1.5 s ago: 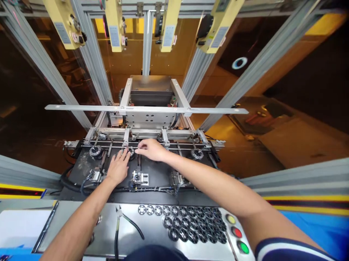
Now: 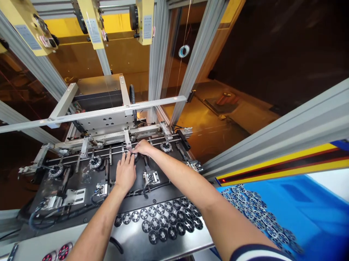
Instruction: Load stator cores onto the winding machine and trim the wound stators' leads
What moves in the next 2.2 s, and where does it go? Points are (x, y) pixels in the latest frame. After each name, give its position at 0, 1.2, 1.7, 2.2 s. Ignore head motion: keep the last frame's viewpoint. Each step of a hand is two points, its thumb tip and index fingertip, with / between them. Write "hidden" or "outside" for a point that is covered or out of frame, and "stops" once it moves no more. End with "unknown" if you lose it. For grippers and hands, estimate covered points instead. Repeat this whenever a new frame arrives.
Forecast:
left hand: (133, 165)/(135, 155) (162, 161)/(170, 146) stops
right hand: (132, 148)/(134, 147) (168, 141)/(170, 139) (169, 135)/(172, 133) unknown

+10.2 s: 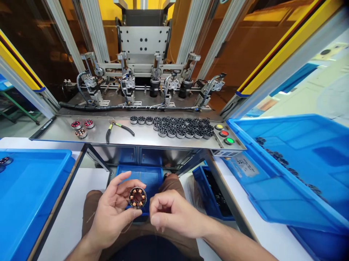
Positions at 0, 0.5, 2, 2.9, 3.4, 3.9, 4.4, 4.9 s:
copper-wound stator: (137, 198) (141, 199) (142, 206) (137, 209) (135, 212) (135, 208) (142, 213) (142, 208)
left hand: (140, 209)/(130, 175) (140, 207)/(135, 181) (142, 211)/(142, 196) (142, 212)/(141, 198) (139, 217)/(142, 201) (140, 215)/(139, 196) (148, 231)/(150, 208) (150, 218)/(139, 197)
right hand: (151, 220)/(157, 217) (149, 199)/(156, 206) (153, 194)/(153, 199) (149, 207)/(151, 214) (151, 211)/(148, 211) (153, 225)/(149, 206) (152, 236)/(147, 227) (160, 218)/(153, 214)

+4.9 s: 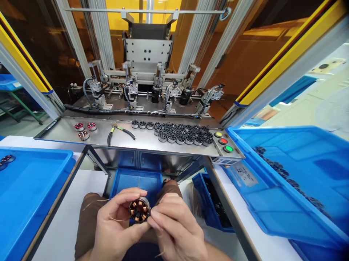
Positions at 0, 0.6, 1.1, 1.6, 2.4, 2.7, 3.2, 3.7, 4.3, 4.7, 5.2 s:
copper-wound stator: (140, 210) (141, 206) (145, 198) (146, 214) (142, 212) (142, 211) (144, 211) (136, 215) (144, 216) (142, 209) (143, 230)
left hand: (148, 221)/(138, 199) (142, 221)/(144, 191) (131, 212)/(142, 196) (138, 219)/(145, 204) (146, 226)/(138, 206) (146, 224)/(138, 203) (138, 219)/(136, 204) (128, 211)/(139, 200) (137, 216)/(147, 212) (138, 221)/(140, 205) (128, 222)/(147, 229)
right hand: (157, 220)/(150, 215) (156, 210)/(150, 213) (158, 200)/(155, 209) (161, 219)/(154, 221) (151, 200)/(150, 214) (148, 200)/(148, 214) (149, 198)/(150, 210) (151, 218)/(147, 222) (157, 244)/(156, 203) (155, 214)/(149, 215) unknown

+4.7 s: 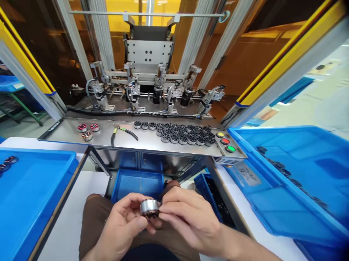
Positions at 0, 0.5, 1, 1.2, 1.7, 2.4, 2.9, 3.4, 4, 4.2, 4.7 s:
copper-wound stator: (150, 209) (152, 230) (136, 235) (133, 224) (135, 210) (141, 205) (137, 192) (147, 200) (138, 196) (140, 199) (148, 211)
left hand: (146, 221)/(148, 205) (137, 222)/(155, 229) (119, 208)/(143, 219) (131, 207)/(152, 224) (129, 190)/(147, 215) (140, 214)/(141, 191) (136, 204)/(131, 190) (142, 220)/(132, 179) (138, 204)/(140, 186) (139, 205)/(143, 191) (148, 220)/(147, 200)

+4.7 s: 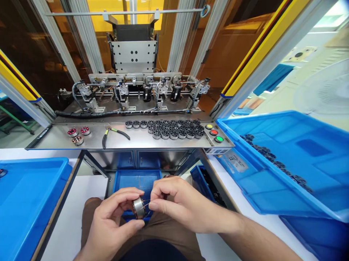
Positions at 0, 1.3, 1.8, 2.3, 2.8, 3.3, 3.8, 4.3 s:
copper-wound stator: (139, 208) (101, 204) (105, 201) (114, 197) (115, 201) (115, 202) (117, 205) (119, 206)
green-and-black wire cutters: (111, 133) (107, 136) (121, 130) (147, 227) (139, 226) (141, 226) (140, 225) (140, 221)
left hand: (140, 217)/(138, 198) (103, 212)/(98, 197) (105, 208)/(101, 191) (115, 203)/(111, 187) (118, 207)/(114, 191) (111, 206)/(110, 197) (114, 208)/(116, 203) (115, 209)/(116, 204)
right hand: (144, 207)/(157, 213) (101, 146)/(112, 131) (123, 140)/(120, 130) (156, 249)/(138, 214) (148, 242)/(129, 212) (150, 241)/(132, 210) (149, 238)/(130, 207) (151, 237)/(132, 202)

